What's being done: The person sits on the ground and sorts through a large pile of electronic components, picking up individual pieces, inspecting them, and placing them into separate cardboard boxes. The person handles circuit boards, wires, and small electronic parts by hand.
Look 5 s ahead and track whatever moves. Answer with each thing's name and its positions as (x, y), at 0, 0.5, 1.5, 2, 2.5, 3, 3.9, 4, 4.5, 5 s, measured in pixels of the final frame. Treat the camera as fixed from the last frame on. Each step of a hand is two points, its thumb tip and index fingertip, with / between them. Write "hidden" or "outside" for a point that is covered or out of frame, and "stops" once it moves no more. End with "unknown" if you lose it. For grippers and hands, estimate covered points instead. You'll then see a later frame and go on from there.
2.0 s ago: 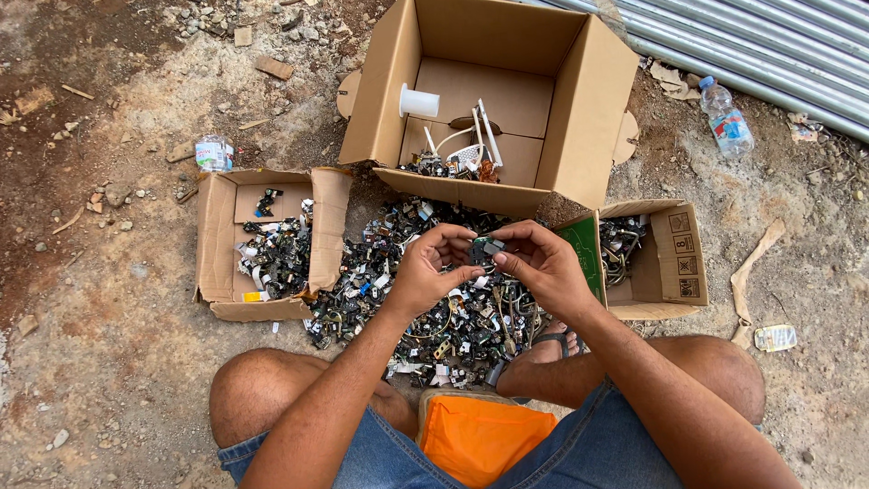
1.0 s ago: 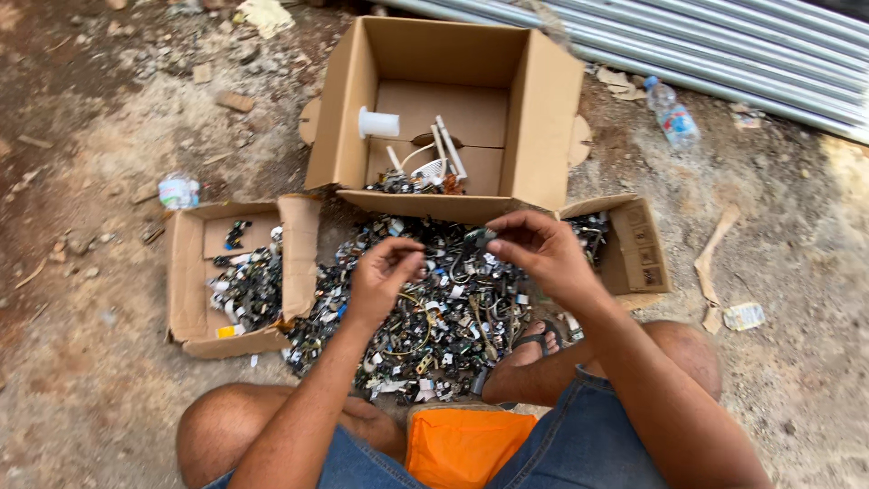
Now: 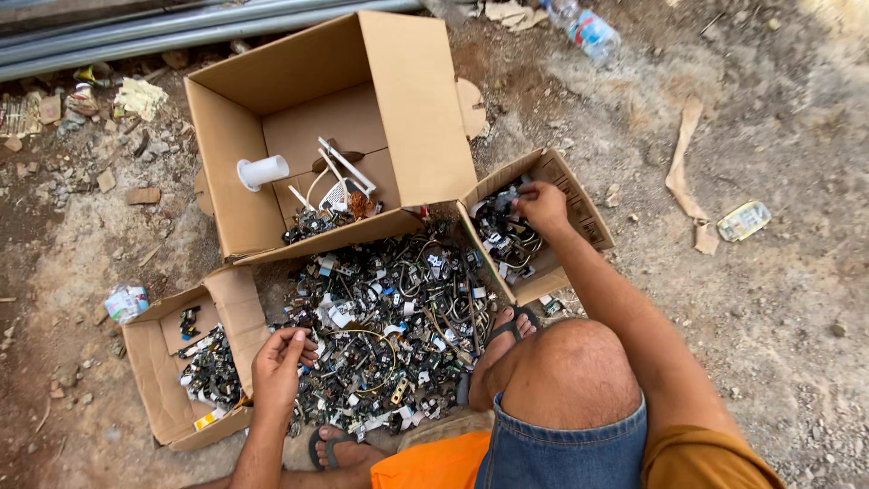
small dark square circuit board: hidden hidden hidden hidden hidden (296, 319) (271, 354) (269, 355) (256, 353) (245, 358)
left hand: (300, 335)/(308, 334) (308, 326)/(314, 326) (115, 362)/(130, 357) (136, 341)/(150, 336) (143, 339)/(158, 334) (209, 333)/(208, 326) (256, 371)/(254, 341) (254, 371)/(253, 343) (257, 364)/(252, 339) (241, 372)/(228, 345)
right hand: (513, 205)/(517, 194) (497, 209)/(498, 193) (398, 348)/(394, 342) (393, 371)/(380, 350) (379, 375)/(370, 365) (299, 331)/(288, 313) (283, 353)/(278, 331) (282, 358)/(274, 333) (275, 353)/(267, 341) (268, 361)/(262, 348)

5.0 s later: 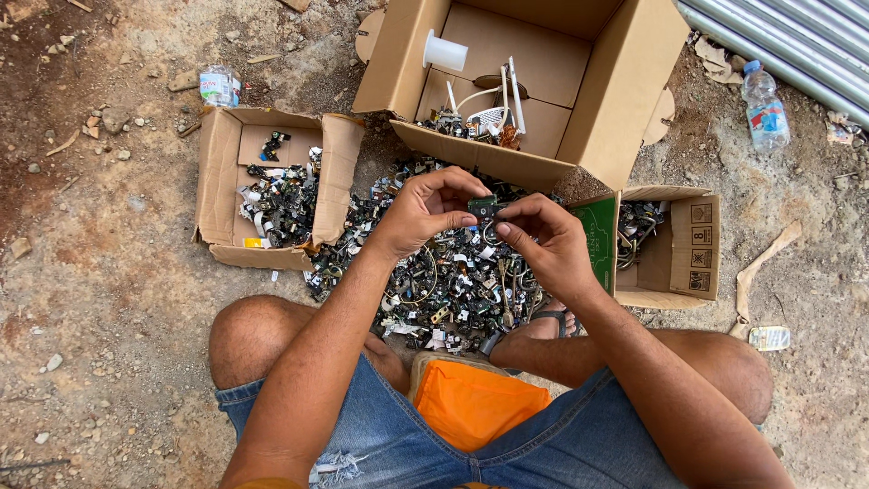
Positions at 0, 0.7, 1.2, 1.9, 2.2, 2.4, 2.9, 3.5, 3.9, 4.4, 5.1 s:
small dark square circuit board: (485, 211) (484, 210) (299, 207) (283, 208) hidden hidden hidden hidden hidden hidden hidden
small green and black circuit board: hidden hidden hidden hidden hidden hidden hidden (363, 191) (410, 245) (478, 255) (482, 248)
left hand: (481, 221)/(483, 191) (483, 223)/(484, 196) (231, 175)/(219, 161) (113, 163)/(112, 173) (147, 160)/(138, 167) (179, 179)/(172, 179) (209, 191)/(198, 196) (246, 205)/(248, 196) (401, 260)/(404, 240) (469, 267)/(476, 248) (467, 258)/(469, 237)
right hand: (500, 225)/(500, 211) (499, 217)/(506, 203) (314, 212)/(318, 196) (287, 210)/(282, 199) (341, 226)/(335, 218) (382, 229)/(377, 224) (387, 216)/(388, 205) (372, 191)/(373, 185) (424, 254)/(428, 233) (491, 265)/(494, 247) (498, 244)/(498, 218)

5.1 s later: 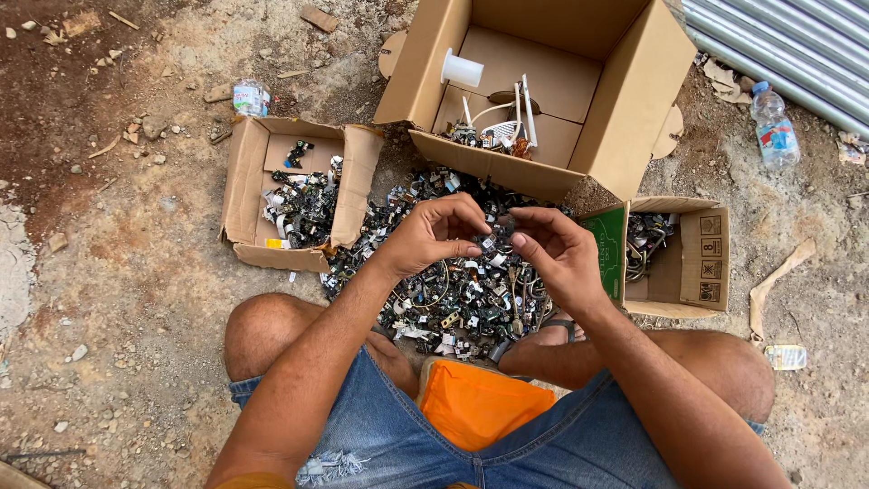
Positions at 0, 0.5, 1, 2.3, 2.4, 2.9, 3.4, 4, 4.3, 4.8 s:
small green and black circuit board: (498, 240) (496, 238) (493, 232) (299, 206) hidden hidden hidden hidden hidden hidden
left hand: (484, 249)/(486, 229) (482, 239)/(492, 225) (485, 244)/(484, 224) (231, 260)/(231, 273) (233, 259)/(231, 273) (237, 259)/(235, 276) (329, 277)/(328, 274) (457, 297)/(453, 290) (450, 274)/(452, 267) (449, 251)/(440, 222)
right hand: (513, 237)/(514, 214) (505, 239)/(512, 228) (504, 243)/(515, 224) (307, 211)/(305, 201) (315, 209)/(307, 198) (396, 236)/(391, 228) (455, 243)/(450, 235) (474, 230)/(483, 219) (469, 234)/(480, 231) (479, 228)/(466, 203)

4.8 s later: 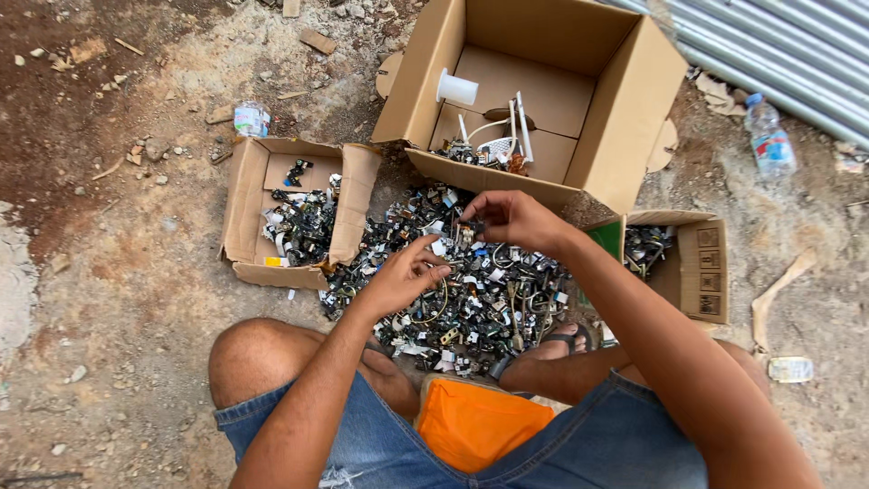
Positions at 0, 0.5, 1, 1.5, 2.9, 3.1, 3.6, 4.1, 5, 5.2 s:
small circuit board with silver metal ports: (466, 230) (457, 264) (456, 259) (453, 252) (453, 258) (455, 257) (596, 218) (752, 265) (658, 259) hidden
left hand: (449, 268)/(440, 238) (448, 271)/(454, 254) (438, 264)/(450, 246) (437, 259)/(450, 240) (441, 265)/(442, 250) (441, 266)/(442, 250) (453, 266)/(454, 248) (469, 278)/(472, 265) (477, 282)/(479, 279) (479, 280)/(479, 274)
right hand: (478, 244)/(465, 220) (467, 284)/(465, 253) (466, 277)/(474, 250) (462, 275)/(473, 243) (473, 256)/(472, 249) (469, 260)/(470, 247) (616, 226)/(624, 207) (764, 269)/(765, 256) (657, 272)/(656, 260) (670, 274)/(663, 261)

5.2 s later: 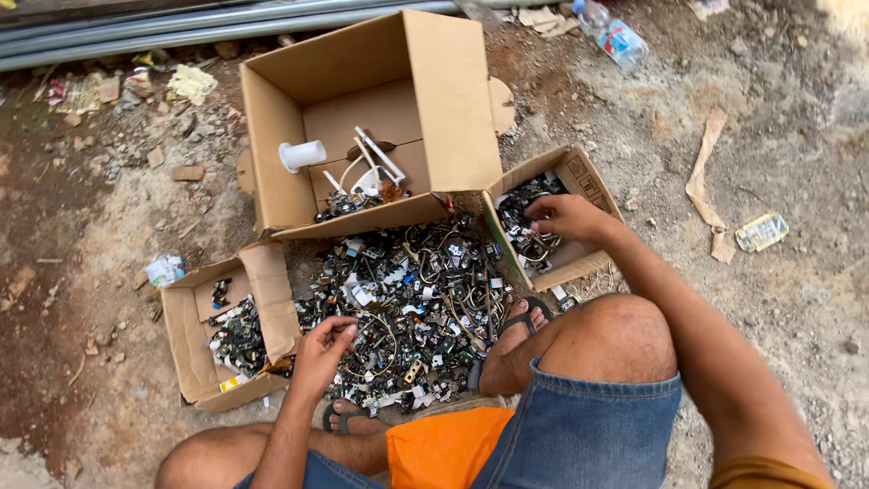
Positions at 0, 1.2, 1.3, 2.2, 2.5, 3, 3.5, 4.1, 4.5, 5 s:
small narrow green circuit board: hidden hidden hidden hidden hidden hidden hidden (311, 319) (297, 330) (303, 327)
left hand: (353, 329)/(356, 322) (248, 328)/(254, 326) (252, 325)/(259, 324) (258, 316)/(265, 314) (260, 316)/(267, 313) (262, 315)/(268, 312) (265, 314)/(271, 311) (296, 336)/(302, 315) (298, 340)/(309, 338) (302, 336)/(309, 330)
right hand: (532, 228)/(525, 216) (436, 351)/(434, 343) (434, 347)/(431, 342) (407, 339)/(405, 338) (412, 338)/(410, 336) (407, 344)/(401, 339) (409, 340)/(411, 337) (324, 317)/(319, 307) (312, 340)/(298, 318) (317, 336)/(302, 314)

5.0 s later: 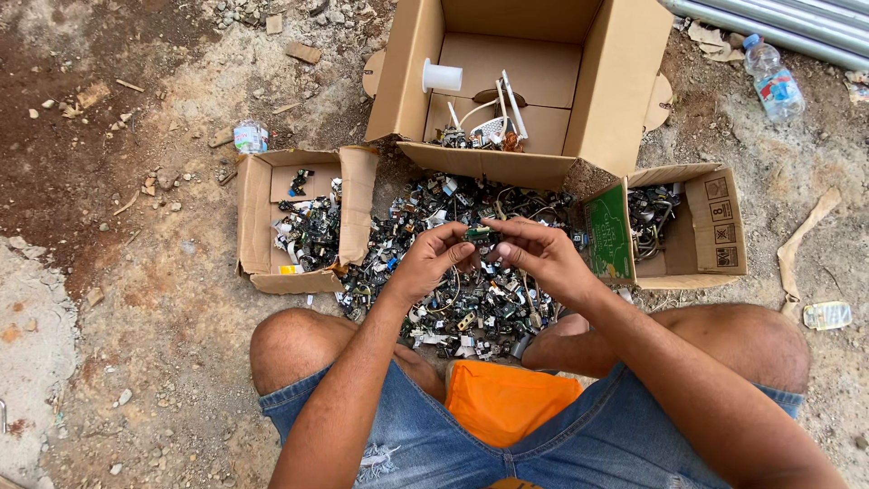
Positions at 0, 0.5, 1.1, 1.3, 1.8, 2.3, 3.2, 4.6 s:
small narrow green circuit board: (482, 236) (487, 244) (491, 241) (490, 239) (483, 240) (480, 237) (292, 262) hidden
left hand: (475, 245)/(481, 242) (478, 248)/(482, 230) (476, 248)/(484, 227) (474, 246)/(480, 225) (473, 241)/(477, 226) (476, 244)/(475, 231) (230, 282)/(213, 278) (291, 287)/(289, 274)
right hand: (500, 249)/(489, 223) (497, 255)/(497, 223) (504, 243)/(502, 225) (502, 245)/(502, 229) (498, 251)/(499, 241) (493, 257)/(494, 240) (314, 273)/(306, 257) (412, 278)/(407, 277)

